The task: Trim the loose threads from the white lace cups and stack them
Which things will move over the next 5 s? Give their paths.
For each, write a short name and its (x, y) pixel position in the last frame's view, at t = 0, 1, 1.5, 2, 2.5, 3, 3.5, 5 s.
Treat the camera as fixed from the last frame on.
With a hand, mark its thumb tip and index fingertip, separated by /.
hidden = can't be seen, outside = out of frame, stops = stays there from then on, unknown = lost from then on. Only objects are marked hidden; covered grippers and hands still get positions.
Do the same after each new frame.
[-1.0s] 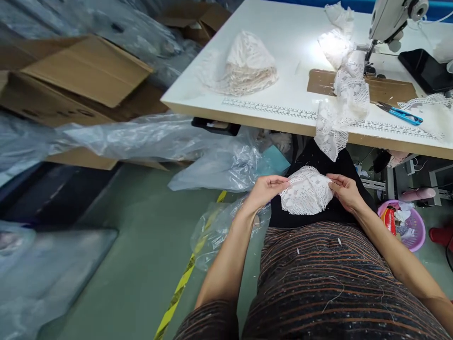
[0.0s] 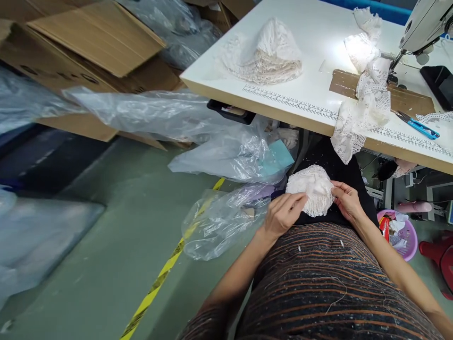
blue thread snips: (418, 126) (418, 126) (408, 126) (381, 154) (350, 188) (364, 183) (352, 189) (352, 153)
stack of white lace cups: (311, 194) (324, 200) stops
white lace cup: (348, 135) (348, 135) (349, 135) (323, 197) (321, 187) (333, 195) (327, 192) (325, 191)
white lace cup: (373, 99) (373, 99) (373, 99) (354, 154) (336, 156) (330, 155) stops
left hand: (302, 200)/(309, 199) (311, 166)/(311, 158) (350, 152)/(339, 156) (321, 206)/(307, 222) (330, 201)/(318, 210) (338, 190)/(337, 173) (336, 183)/(331, 182) (328, 181)/(324, 186)
right hand: (328, 189)/(330, 183) (339, 184)/(335, 177) (401, 125)/(396, 127) unknown

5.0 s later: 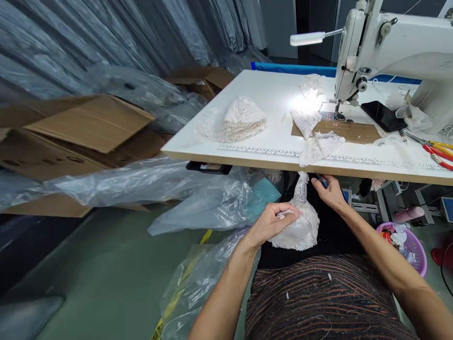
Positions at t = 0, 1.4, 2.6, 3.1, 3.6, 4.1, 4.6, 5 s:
blue thread snips: (322, 180) (308, 199) (357, 141) (357, 141) (351, 127) (319, 206) (318, 205) (312, 216)
white lace cup: (301, 191) (305, 218) (303, 220) (304, 218) (305, 220) (303, 224) stops
left hand: (303, 213)/(302, 218) (309, 208)/(312, 209) (294, 199)/(303, 199) (308, 216)/(302, 219) (306, 218)/(308, 219) (309, 221)/(306, 226) (309, 216)/(303, 223) (310, 218)/(308, 224)
right hand: (310, 179)/(311, 180) (308, 196)/(310, 213) (302, 214)/(300, 213) (318, 203)/(312, 200) (351, 127)/(355, 131) (302, 217)/(304, 218) (306, 209)/(307, 213) (314, 209)/(312, 227)

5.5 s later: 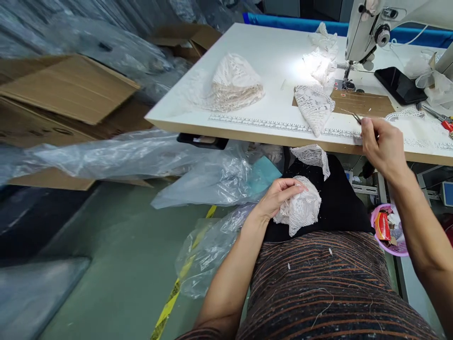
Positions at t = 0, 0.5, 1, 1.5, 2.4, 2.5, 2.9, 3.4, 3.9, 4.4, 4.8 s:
blue thread snips: (359, 120) (373, 118) stops
white lace cup: (298, 204) (286, 204) (294, 198) (298, 205) (295, 204) (296, 204) (296, 202) (294, 201) (296, 197) (297, 201) (296, 202)
white lace cup: (306, 202) (305, 201) (324, 178) (303, 201) (300, 199) (300, 199) (298, 199) (297, 197) (299, 195) (298, 200) (297, 200)
left hand: (309, 190)/(306, 193) (293, 179)/(300, 181) (292, 201)/(292, 183) (296, 205)/(303, 176) (297, 202)/(300, 201) (298, 203)/(303, 201) (296, 196)/(296, 197) (293, 194)/(284, 196) (294, 193)/(290, 183) (285, 189)/(285, 190) (281, 193)/(283, 191)
right hand: (359, 124)/(350, 135) (306, 190)/(308, 193) (328, 162)/(330, 158) (298, 199)/(292, 199) (300, 204)/(301, 207) (301, 203)/(302, 207) (298, 201)/(298, 205) (297, 195)/(302, 199) (298, 190)/(302, 190) (306, 186)/(309, 185) (306, 189)/(307, 187)

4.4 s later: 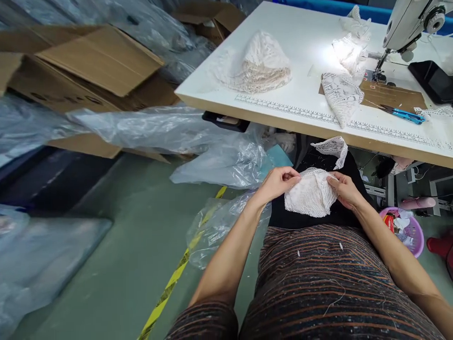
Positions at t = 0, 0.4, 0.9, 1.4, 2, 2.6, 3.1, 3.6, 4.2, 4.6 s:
stack of white lace cups: (307, 204) (307, 204) (310, 197) (313, 195) (312, 195) (313, 195) (310, 193) (313, 193) (309, 191) (245, 70)
left hand: (300, 179)/(299, 180) (296, 183)/(297, 180) (306, 194)/(301, 177) (304, 194)/(302, 191) (285, 172)/(298, 179) (296, 180)/(297, 174) (329, 221)/(349, 216) (296, 189)/(304, 181) (303, 181)/(294, 178) (229, 37)/(222, 34)
right hand: (322, 178)/(324, 178) (322, 182)/(322, 179) (321, 183)/(321, 182) (322, 183)/(322, 183) (327, 184)/(327, 185) (329, 186)/(331, 188) (327, 185)/(326, 187) (325, 183)/(324, 184) (331, 182)/(330, 181) (328, 180)/(328, 180)

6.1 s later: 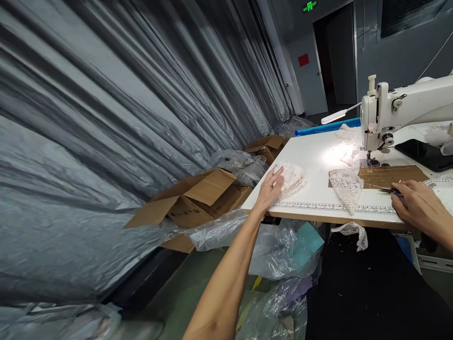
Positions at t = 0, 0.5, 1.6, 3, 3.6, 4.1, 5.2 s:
blue thread snips: (395, 192) (396, 200) (383, 316) (358, 273) (390, 241) (378, 235) (351, 226)
white lace cup: (353, 232) (353, 232) (365, 325) (351, 302) (328, 249) (333, 254) (337, 253)
white lace cup: (346, 187) (346, 187) (346, 187) (346, 187) (346, 187) (349, 252) (352, 249)
left hand: (282, 177)/(284, 169) (325, 234)/(325, 225) unknown
right hand: (392, 192)/(389, 189) (394, 206)/(389, 206) (359, 310)/(353, 315) (356, 269)/(363, 289) (372, 235)/(386, 249) (361, 227)/(356, 228) (350, 225)/(360, 242)

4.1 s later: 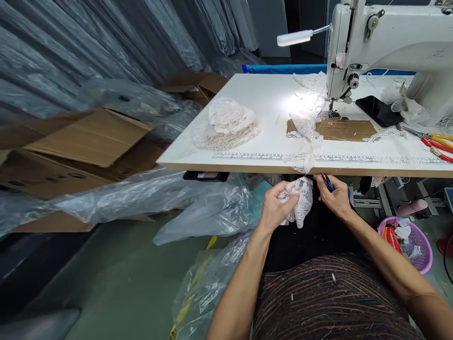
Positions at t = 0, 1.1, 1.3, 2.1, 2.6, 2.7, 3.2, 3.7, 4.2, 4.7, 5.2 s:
blue thread snips: (328, 183) (305, 176) (310, 180) (326, 193) (332, 190) (325, 193) (318, 208) (321, 200) (322, 201) (325, 198) (327, 200)
white lace cup: (286, 203) (290, 201) (288, 204) (292, 220) (293, 228) (297, 228) (295, 219) (299, 220) (300, 216) (298, 216) (297, 217)
white lace cup: (301, 198) (305, 194) (304, 198) (317, 213) (313, 198) (312, 203) (307, 225) (302, 218) (301, 215) stops
left hand: (302, 193)/(297, 196) (308, 182)/(305, 187) (304, 183)/(305, 190) (301, 198)/(300, 194) (302, 213)/(300, 201) (305, 213)/(302, 206) (307, 214)/(299, 214) (295, 208)/(292, 205) (289, 205)/(286, 205) (295, 198)/(296, 198) (297, 183)/(294, 182)
right hand: (315, 177)/(311, 179) (305, 174)/(313, 190) (307, 175)/(309, 192) (311, 198)/(315, 202) (316, 195)/(316, 196) (310, 199)/(311, 199) (301, 214)/(300, 218) (309, 205)/(311, 205) (311, 204)/(314, 205) (316, 198)/(314, 200) (319, 197)/(317, 200)

